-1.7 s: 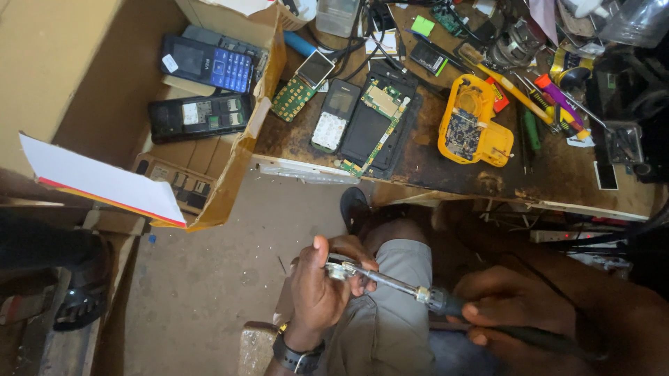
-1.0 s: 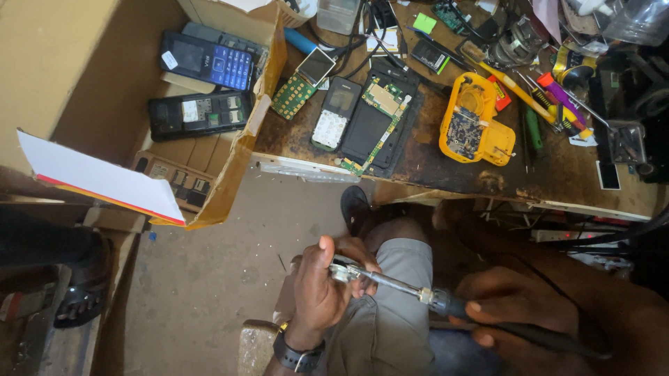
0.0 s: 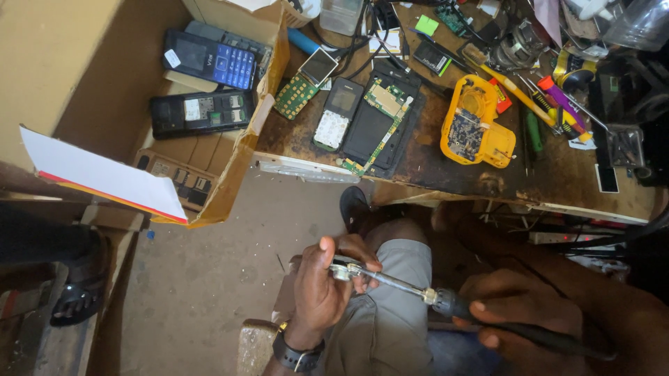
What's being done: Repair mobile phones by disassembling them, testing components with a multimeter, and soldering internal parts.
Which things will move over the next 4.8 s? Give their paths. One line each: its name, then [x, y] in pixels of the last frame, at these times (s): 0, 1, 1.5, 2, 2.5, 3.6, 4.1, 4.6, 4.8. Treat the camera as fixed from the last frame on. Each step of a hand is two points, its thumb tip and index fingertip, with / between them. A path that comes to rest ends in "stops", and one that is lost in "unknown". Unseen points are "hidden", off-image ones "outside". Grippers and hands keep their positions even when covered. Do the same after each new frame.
soldering iron with black handle: [447, 302] [447, 298] [453, 298] [487, 254] [541, 277] [444, 236] [460, 240] [479, 251] [485, 249]
small round metal component: [342, 270] [346, 272] [345, 271] [357, 258] hidden outside hidden hidden hidden
left hand: [325, 239]/[368, 284] [327, 243]/[379, 267] [326, 243]/[380, 263] [339, 222]/[377, 245] [382, 275]/[406, 285] [457, 269]/[454, 262] [464, 283]/[474, 272] [488, 282]/[458, 287] [489, 279]/[457, 283]
right hand: [481, 339]/[474, 304] [489, 326]/[476, 293] [494, 324]/[486, 292] [545, 313]/[504, 258] [596, 352]/[567, 293] outside outside unknown

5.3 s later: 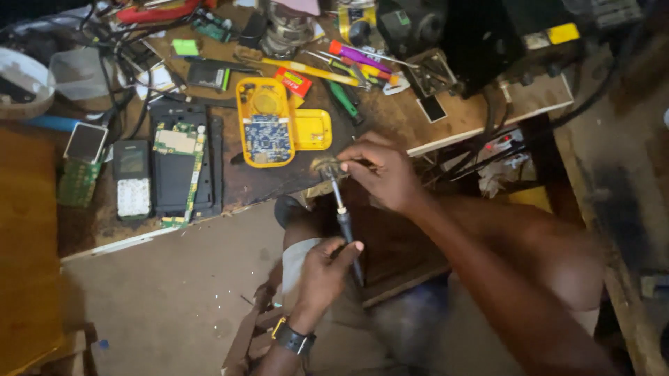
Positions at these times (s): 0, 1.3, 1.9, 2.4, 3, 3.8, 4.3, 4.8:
left hand: [359, 242]/[332, 263] [361, 240]/[342, 263] [361, 239]/[349, 254] [358, 238]/[362, 248] [360, 242]/[362, 248] [369, 238]/[353, 254] stops

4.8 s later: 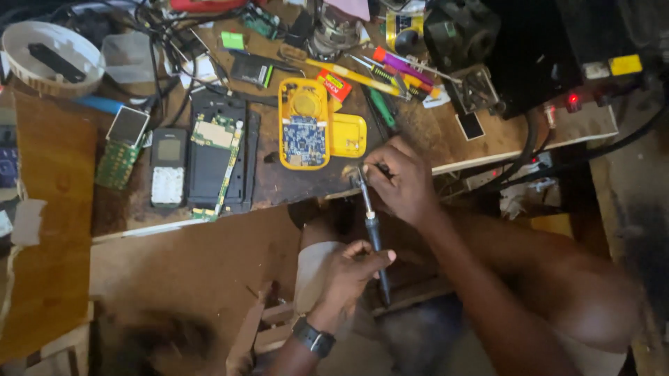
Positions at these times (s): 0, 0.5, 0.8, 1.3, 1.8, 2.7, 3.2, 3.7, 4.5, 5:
left hand: [391, 251]/[373, 266] [387, 251]/[380, 261] [379, 252]/[389, 253] [376, 256]/[391, 260] [388, 259]/[379, 264] [396, 258]/[373, 269] [392, 256]/[365, 271] [389, 257]/[363, 272] [386, 254]/[369, 272] [377, 256]/[387, 263]

